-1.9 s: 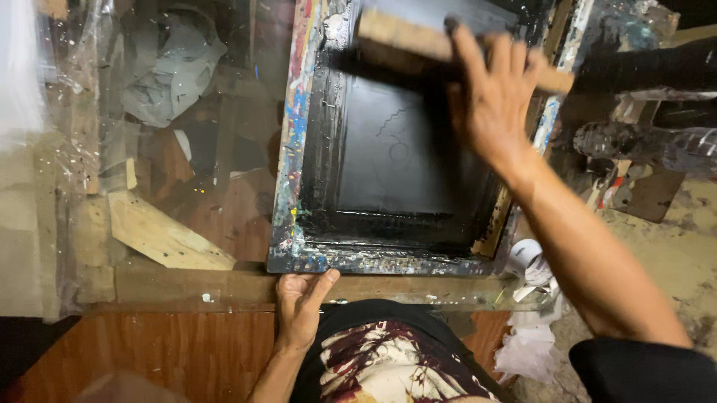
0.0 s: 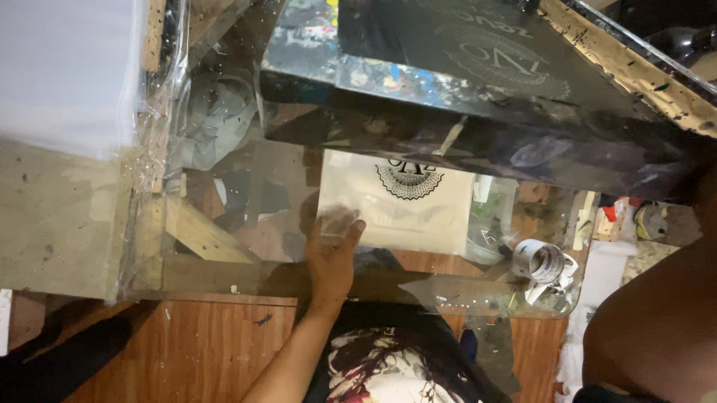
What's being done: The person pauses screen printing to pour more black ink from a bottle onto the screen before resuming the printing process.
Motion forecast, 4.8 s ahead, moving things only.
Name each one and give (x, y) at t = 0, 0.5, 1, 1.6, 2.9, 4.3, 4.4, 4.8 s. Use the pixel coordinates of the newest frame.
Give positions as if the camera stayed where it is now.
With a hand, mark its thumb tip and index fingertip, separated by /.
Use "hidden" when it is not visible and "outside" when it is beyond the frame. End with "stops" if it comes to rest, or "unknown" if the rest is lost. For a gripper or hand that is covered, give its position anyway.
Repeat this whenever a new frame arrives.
wooden squeegee: hidden hidden (594, 133) (445, 213) (439, 24) (625, 41) (648, 43) (462, 214)
paint-spattered screen printing frame: hidden (476, 91) (443, 126) (421, 145) (410, 131) (481, 75) (463, 92) (425, 135)
clear zip bag with black logo: (394, 185) (321, 197) (148, 136) (160, 145) hidden hidden hidden hidden
left hand: (359, 231)/(349, 223) (254, 223)/(252, 197) (98, 267)/(48, 266) (342, 276)/(337, 266) (340, 266)/(346, 279) (333, 228)/(316, 214) (332, 234)/(313, 215) (354, 308)/(327, 292)

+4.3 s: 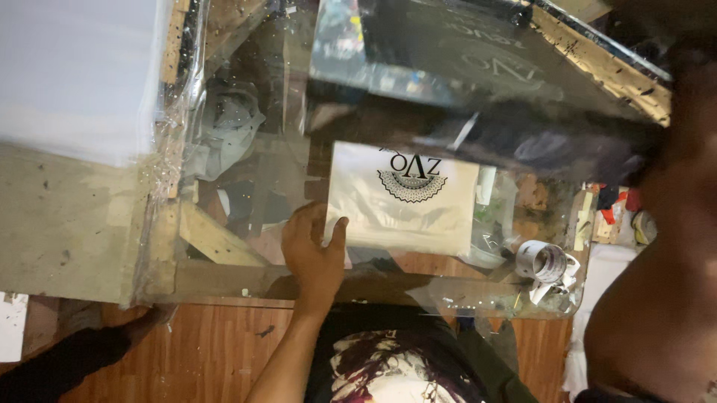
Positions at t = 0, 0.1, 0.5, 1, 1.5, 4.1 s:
wooden squeegee: (613, 44) (634, 45) (468, 208) (424, 208) (437, 90) hidden
paint-spattered screen printing frame: (482, 78) (466, 94) (430, 135) (416, 139) (413, 144) hidden
clear zip bag with black logo: (403, 190) (402, 203) hidden hidden hidden (231, 178)
left hand: (342, 226)/(326, 213) (342, 232)/(324, 214) (366, 301)/(339, 287) (346, 271)/(336, 253) (345, 273)/(341, 274) (163, 253)/(140, 234)
right hand: (607, 119)/(651, 51) (652, 132)/(668, 96) (484, 225)/(489, 189) (423, 222)/(418, 192) (435, 113)/(438, 75) unknown

